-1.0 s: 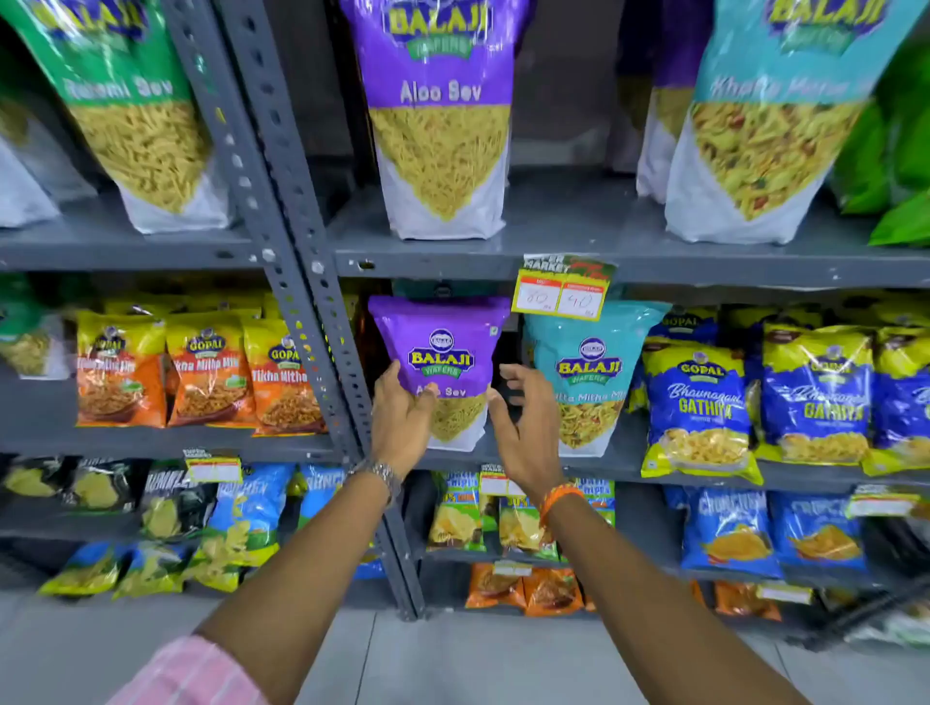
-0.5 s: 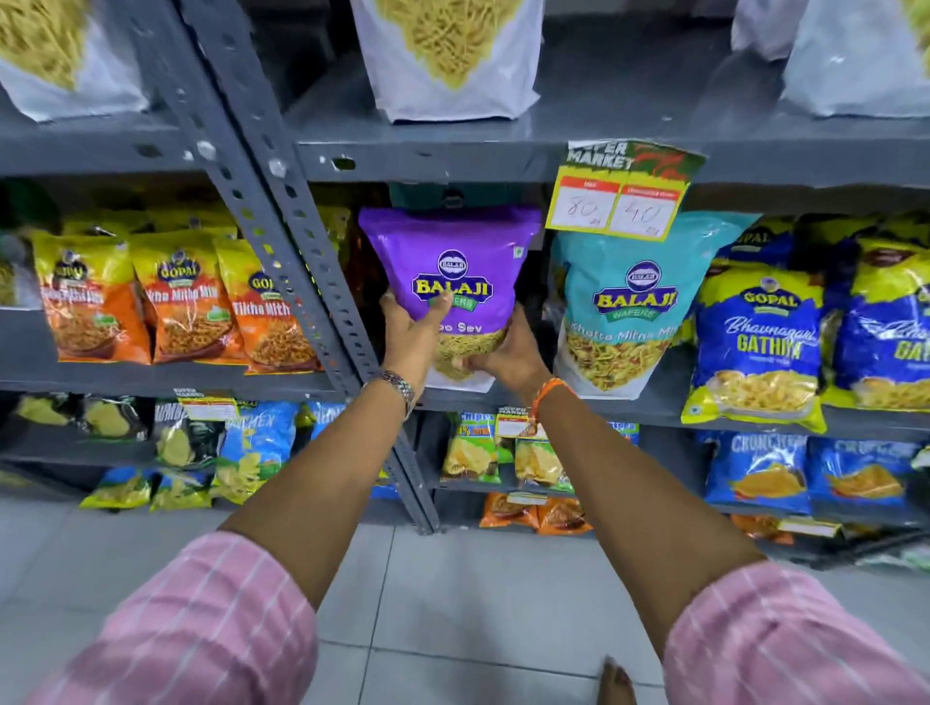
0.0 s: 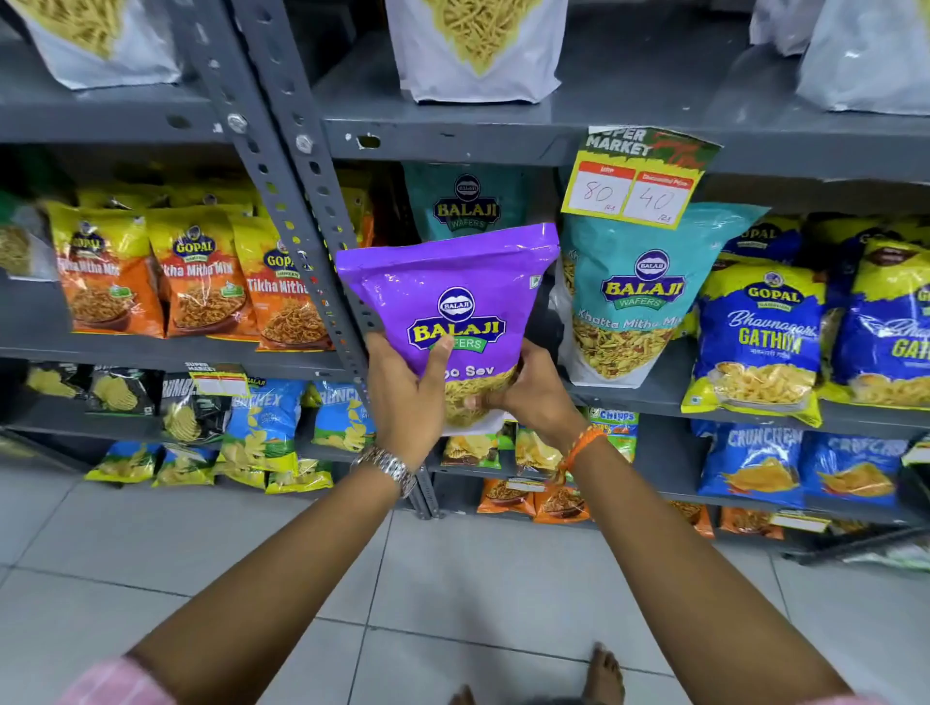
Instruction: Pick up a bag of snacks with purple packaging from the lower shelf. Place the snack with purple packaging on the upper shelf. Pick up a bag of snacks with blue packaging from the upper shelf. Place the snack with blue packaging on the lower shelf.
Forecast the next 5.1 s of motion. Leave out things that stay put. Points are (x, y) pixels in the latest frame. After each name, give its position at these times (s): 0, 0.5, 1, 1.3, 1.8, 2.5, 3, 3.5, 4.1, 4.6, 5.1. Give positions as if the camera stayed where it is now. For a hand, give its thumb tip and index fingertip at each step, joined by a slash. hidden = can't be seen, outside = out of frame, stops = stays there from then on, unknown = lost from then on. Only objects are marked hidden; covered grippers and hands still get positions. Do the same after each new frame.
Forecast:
purple Balaji Aloo Sev snack bag: (455, 329) (580, 159) outside outside outside outside stops
teal-blue Balaji Khatta Mitha snack bag: (875, 47) (875, 47) (875, 47) (875, 47) (875, 47) outside outside outside (484, 332) (475, 289) (474, 282)
left hand: (449, 334)/(413, 330) (588, 105)/(468, 109) outside outside outside outside outside outside/(867, 88) (493, 424)/(446, 351) (479, 360)/(440, 315) (472, 356)/(441, 314)
right hand: (472, 410)/(481, 352) (585, 350)/(614, 235) outside outside outside outside outside outside (497, 347)/(512, 314) (482, 298)/(492, 278) (480, 293)/(499, 267)

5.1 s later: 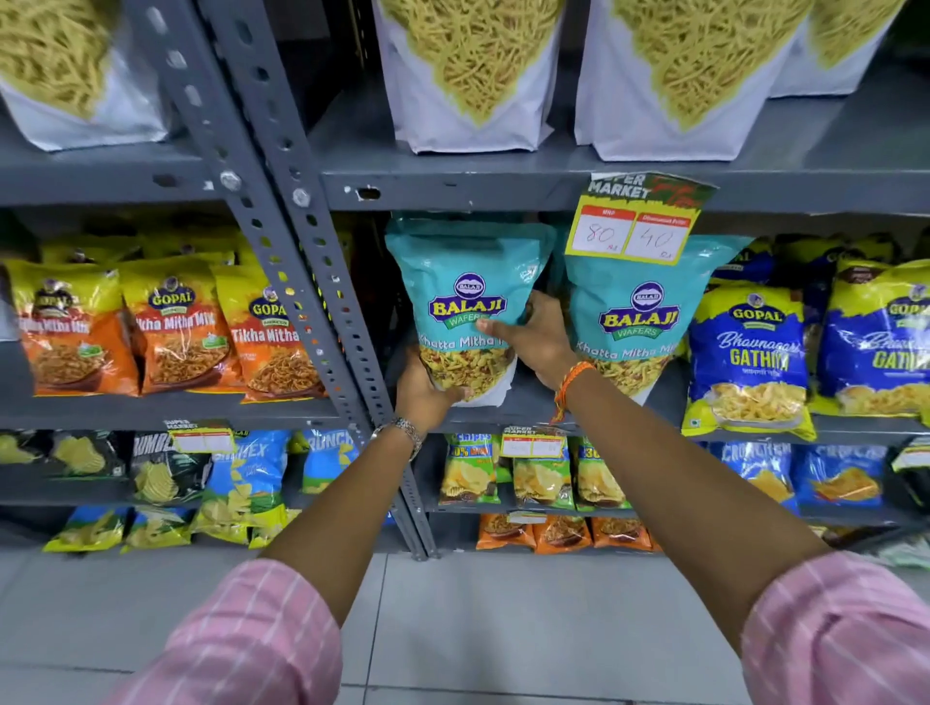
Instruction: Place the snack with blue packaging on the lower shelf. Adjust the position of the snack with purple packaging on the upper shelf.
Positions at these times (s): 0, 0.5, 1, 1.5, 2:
purple Balaji Aloo Sev snack bag: (689, 44) (689, 44) outside outside outside
teal-blue Balaji Khatta Mitha snack bag: (468, 318) (491, 310) stops
left hand: (472, 394)/(436, 352) (518, 350)/(484, 286) (682, 129)/(600, 30) (850, 86)/outside (911, 94)/(833, 18)
right hand: (478, 331)/(494, 303) (651, 293)/(695, 259) (736, 22)/outside outside outside

